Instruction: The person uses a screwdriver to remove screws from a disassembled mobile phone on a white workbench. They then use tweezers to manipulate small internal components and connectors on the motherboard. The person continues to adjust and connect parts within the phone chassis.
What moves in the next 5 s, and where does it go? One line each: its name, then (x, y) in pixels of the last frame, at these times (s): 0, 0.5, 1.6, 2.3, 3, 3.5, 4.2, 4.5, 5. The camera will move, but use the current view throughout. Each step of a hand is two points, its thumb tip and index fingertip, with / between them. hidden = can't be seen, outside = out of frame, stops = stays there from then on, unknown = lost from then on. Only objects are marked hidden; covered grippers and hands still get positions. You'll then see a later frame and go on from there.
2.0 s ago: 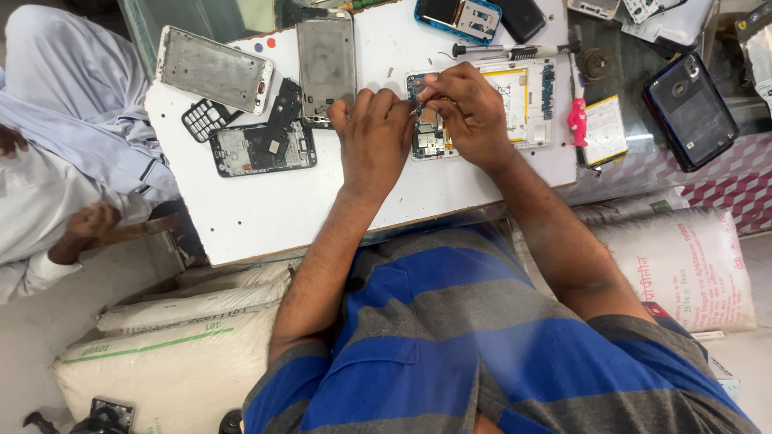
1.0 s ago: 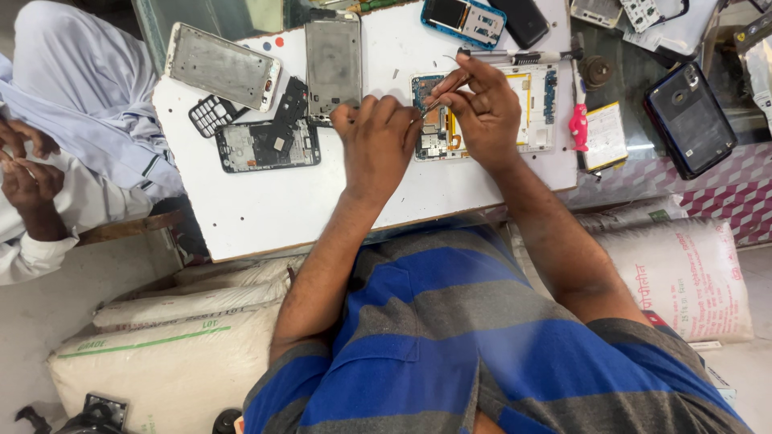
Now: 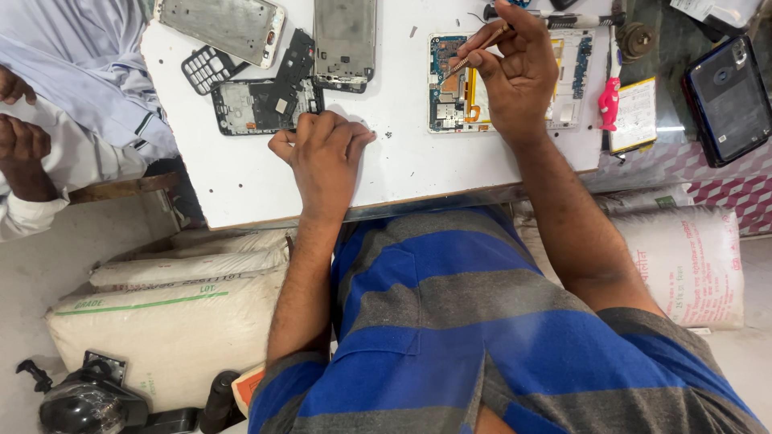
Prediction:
copper-colored precision screwdriver: (478, 53) (486, 50) (503, 63) (494, 67) (478, 72) (477, 68) (485, 68) (481, 66) (479, 70)
left hand: (374, 135)/(362, 134) (358, 133)/(350, 130) (346, 135)/(344, 143) (343, 134)/(342, 140) stops
right hand: (472, 52)/(497, 7) (488, 50)/(517, 3) (497, 67)/(521, 32) (491, 71)/(509, 41) (473, 77)/(481, 59) (481, 71)/(478, 54) (486, 73)/(492, 42) (471, 81)/(485, 43) (476, 84)/(487, 43)

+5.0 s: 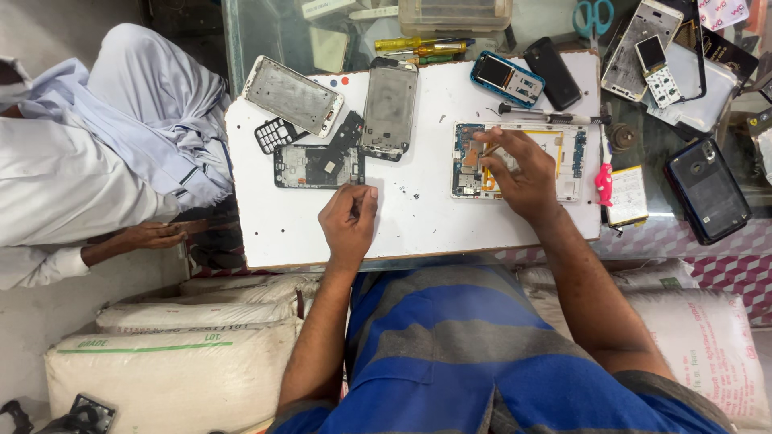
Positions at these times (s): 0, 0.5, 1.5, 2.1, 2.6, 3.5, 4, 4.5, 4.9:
copper-colored precision screwdriver: (487, 147) (493, 144) (496, 145) (512, 133) (520, 131) (531, 125) (554, 139) (499, 163) (498, 161)
left hand: (373, 191)/(370, 192) (371, 189)/(368, 193) (372, 189)/(369, 191) (371, 189)/(368, 194) (443, 188)/(439, 177) (476, 153)/(475, 154) stops
right hand: (485, 157)/(494, 128) (487, 151)/(495, 126) (485, 155)/(498, 130) (512, 138)/(534, 100) (519, 132)/(546, 95) (534, 125)/(560, 89) (554, 135)/(580, 103) (481, 164)/(489, 151) (479, 159)/(485, 153)

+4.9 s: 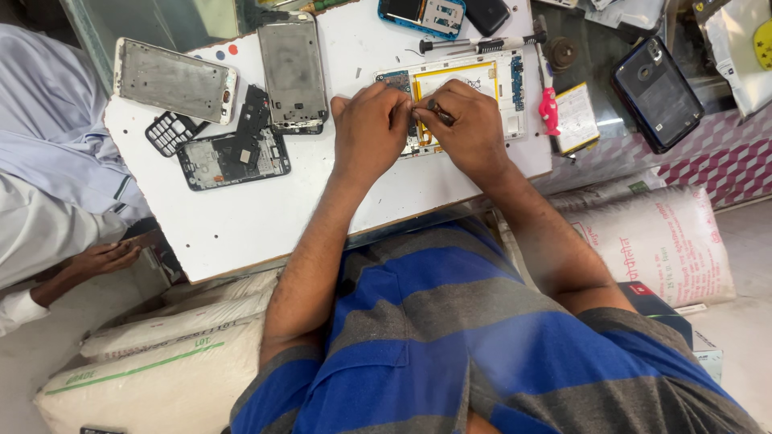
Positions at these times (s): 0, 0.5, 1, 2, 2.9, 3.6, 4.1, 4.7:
copper-colored precision screwdriver: (437, 112) (429, 114) (431, 114) (428, 110) (429, 109) (471, 93) (441, 111) (446, 107)
right hand: (416, 113)/(421, 105) (416, 111)/(425, 108) (414, 110)/(425, 106) (415, 109)/(428, 104) (416, 108)/(428, 106) (445, 97)/(452, 98) (419, 113)/(433, 103) (426, 107)/(437, 103)

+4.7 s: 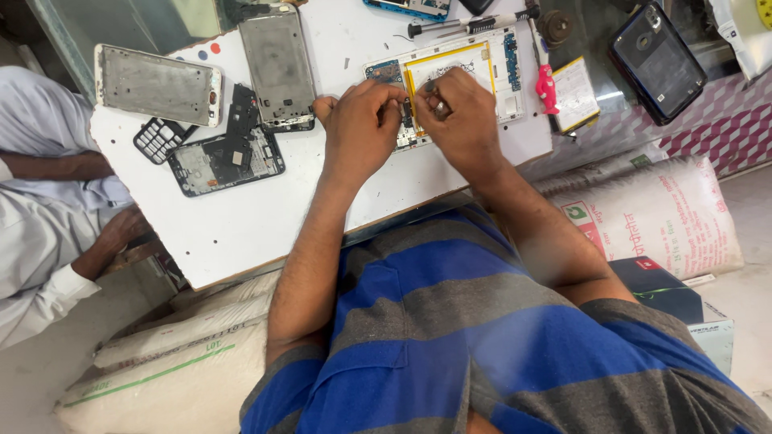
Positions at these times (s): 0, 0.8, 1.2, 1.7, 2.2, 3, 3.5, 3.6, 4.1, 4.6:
copper-colored precision screwdriver: (435, 99) (402, 178) (427, 136) (461, 72) (472, 82) (452, 90) (442, 91) (436, 89) (441, 76) (453, 61)
left hand: (395, 104)/(405, 104) (381, 200)/(372, 194) (317, 192)/(311, 193) (324, 176)/(318, 167) (316, 176)/(309, 172) (407, 182)/(394, 182) (419, 187)/(404, 190) (411, 188)/(398, 192) (386, 181)/(380, 186) (405, 169)/(390, 131)
right hand: (415, 100)/(426, 95) (387, 194)/(399, 190) (409, 147)/(412, 151) (450, 81)/(443, 91) (490, 54)/(451, 74) (444, 88)/(448, 57) (439, 101)/(461, 48) (431, 98)/(455, 44) (434, 80)/(460, 35) (454, 55)/(486, 14)

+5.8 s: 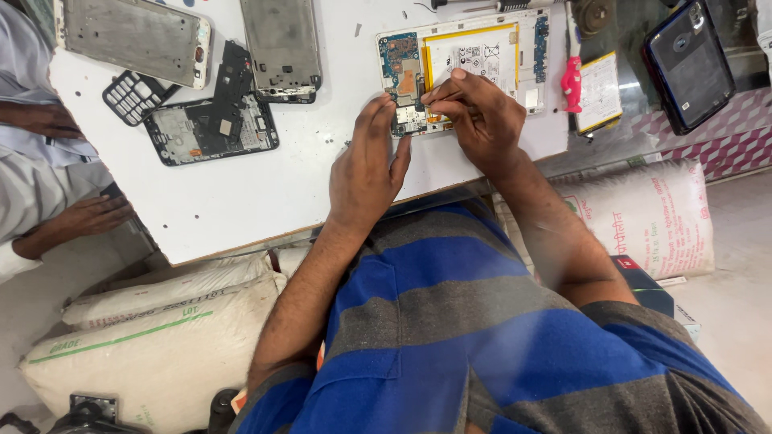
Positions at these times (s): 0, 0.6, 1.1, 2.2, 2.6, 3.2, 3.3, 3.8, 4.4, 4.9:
copper-colored precision screwdriver: (446, 96) (440, 102) (427, 104) (430, 104) (432, 104) (434, 101) (433, 102) (432, 99) (433, 104) (437, 108)
right hand: (440, 98)/(457, 70) (430, 103)/(447, 78) (413, 117)/(424, 94) (416, 116)/(426, 94) (441, 103)/(437, 86) (433, 111)/(440, 84) (422, 117)/(434, 88) (430, 108)/(433, 85) (421, 112)/(434, 96) (429, 116)/(437, 99)

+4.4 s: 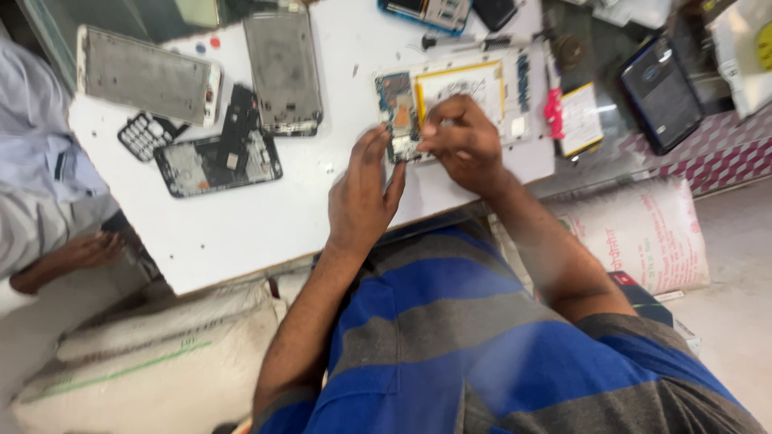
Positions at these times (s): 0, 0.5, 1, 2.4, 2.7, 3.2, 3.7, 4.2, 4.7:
copper-colored precision screwdriver: (426, 136) (429, 139) (430, 138) (430, 140) (429, 134) (430, 130) (430, 132) (443, 119) (447, 118)
left hand: (401, 165)/(383, 134) (403, 167)/(384, 134) (404, 169)/(385, 134) (403, 169)/(382, 130) (403, 169)/(383, 131) (400, 163)/(381, 128) (403, 154)/(385, 127) (416, 147)/(408, 134) (396, 159)/(389, 155)
right hand: (415, 143)/(426, 129) (423, 147)/(429, 131) (423, 148)/(430, 134) (424, 151)/(429, 131) (430, 147)/(433, 129) (429, 139)/(433, 122) (424, 139)/(431, 117) (445, 126)/(463, 84) (448, 123)/(469, 76)

